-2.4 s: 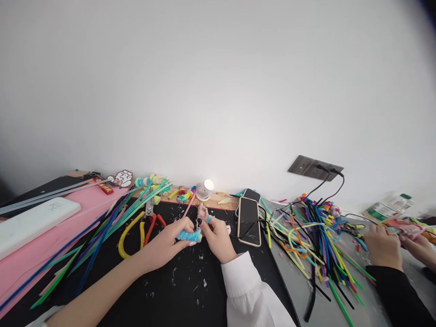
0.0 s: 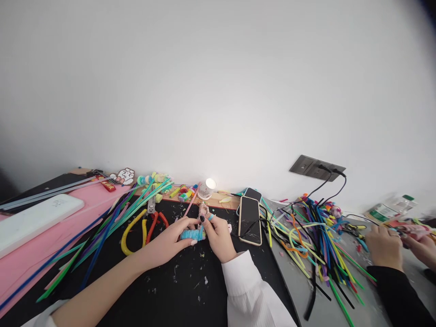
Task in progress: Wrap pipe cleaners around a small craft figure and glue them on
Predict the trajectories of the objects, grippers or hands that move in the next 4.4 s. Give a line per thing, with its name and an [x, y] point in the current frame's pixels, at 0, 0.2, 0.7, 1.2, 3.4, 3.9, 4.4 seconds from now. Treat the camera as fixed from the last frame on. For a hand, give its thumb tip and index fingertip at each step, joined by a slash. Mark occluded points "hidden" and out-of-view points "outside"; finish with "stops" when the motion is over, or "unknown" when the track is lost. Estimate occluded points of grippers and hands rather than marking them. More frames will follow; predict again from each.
craft figure wrapped in blue pipe cleaner: [193, 234] [193, 233] [193, 233] [191, 234] hidden hidden [183, 218]
left hand: [195, 238]/[201, 226] [195, 237]/[202, 231] [193, 238]/[195, 235] [195, 238]/[192, 237] unknown

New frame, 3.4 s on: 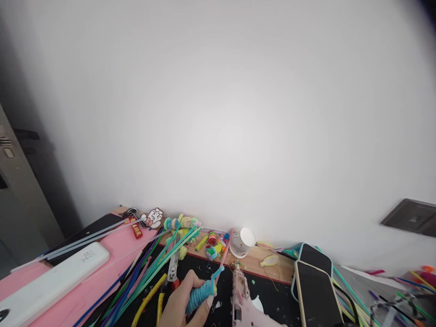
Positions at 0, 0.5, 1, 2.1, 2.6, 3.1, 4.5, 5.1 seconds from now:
craft figure wrapped in blue pipe cleaner: hidden hidden [210, 309] [209, 312] [200, 293] [203, 297] [207, 303] [207, 305]
pink hot glue gun: [244, 304] [244, 304] [244, 304] [244, 304] [245, 309] [265, 306] hidden [265, 317]

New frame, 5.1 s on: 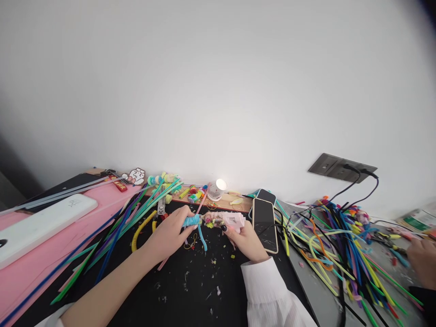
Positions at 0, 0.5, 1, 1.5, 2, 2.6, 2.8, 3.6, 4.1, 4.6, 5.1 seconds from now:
craft figure wrapped in blue pipe cleaner: [191, 221] [192, 222] [190, 218] [195, 226] [201, 234] [204, 238] [204, 236] [203, 239] [201, 239] [200, 236] [197, 229]
pink hot glue gun: [230, 220] [230, 218] [218, 225] [222, 220] stops
left hand: [195, 223]/[191, 223] [194, 225]/[192, 225] [196, 221]/[190, 221] [201, 228]/[194, 227] [204, 238]/[202, 237] [208, 235]/[207, 240] [206, 239]/[210, 235] [207, 244]/[205, 241] [207, 239]/[202, 242] [205, 238]/[203, 239] [202, 230]/[198, 234]
right hand: [223, 226]/[224, 232] [224, 225]/[221, 223] [225, 233]/[223, 216] [212, 232]/[215, 241] [218, 222]/[218, 235] [217, 220]/[217, 233] [217, 220]/[218, 234] [214, 224]/[217, 236] [212, 227]/[217, 237] [216, 224]/[213, 231] [224, 223]/[221, 219]

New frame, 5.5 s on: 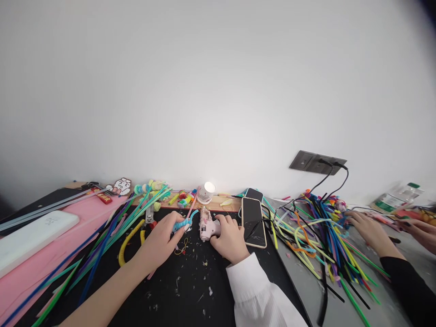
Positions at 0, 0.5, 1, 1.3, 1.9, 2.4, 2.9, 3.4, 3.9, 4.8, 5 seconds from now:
craft figure wrapped in blue pipe cleaner: [182, 224] [183, 223] [184, 225] [184, 226] [184, 226] [184, 226] [184, 225] [187, 230] [191, 236] stops
pink hot glue gun: [208, 227] [213, 224] [220, 219] [219, 220] [219, 218] [220, 218] [207, 225] [199, 225] stops
left hand: [184, 225]/[183, 227] [184, 225]/[185, 228] [184, 227]/[186, 229] [183, 227]/[185, 230] [184, 227]/[186, 230] [185, 228]/[185, 231] [184, 226]/[185, 226] [189, 230]/[189, 233] [190, 232]/[191, 241] [192, 239]/[192, 241] [193, 236]/[193, 232]

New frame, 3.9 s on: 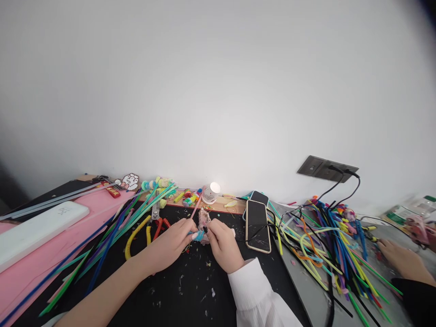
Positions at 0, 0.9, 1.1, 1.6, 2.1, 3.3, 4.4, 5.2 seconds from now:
craft figure wrapped in blue pipe cleaner: [196, 235] [195, 236] [194, 235] [193, 233] [192, 229] [192, 228] [190, 227] [193, 238]
left hand: [195, 232]/[195, 240] [198, 239]/[197, 240] [198, 236]/[198, 232] [198, 231]/[201, 228] [195, 221]/[199, 222] [198, 222]/[200, 222] [192, 218]/[197, 220] [196, 227]/[202, 230]
right hand: [209, 228]/[208, 239] [207, 227]/[210, 241] [207, 227]/[208, 240] [209, 227]/[205, 237] [211, 230]/[203, 229] [207, 232]/[201, 236] [206, 232]/[200, 230] [203, 230]/[206, 236]

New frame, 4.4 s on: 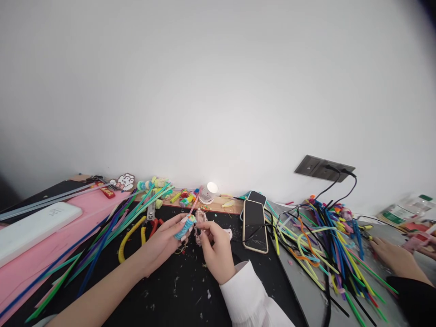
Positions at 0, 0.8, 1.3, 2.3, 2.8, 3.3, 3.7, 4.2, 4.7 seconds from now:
craft figure wrapped in blue pipe cleaner: [185, 227] [188, 239] stops
left hand: [188, 218]/[193, 220] [192, 228]/[198, 231] [192, 228]/[197, 231] [192, 228]/[198, 231] [191, 229]/[197, 231] [191, 228]/[197, 231] [193, 226]/[196, 232] [192, 225]/[194, 232] [191, 227]/[196, 228]
right hand: [202, 232]/[196, 230] [199, 230]/[202, 237] stops

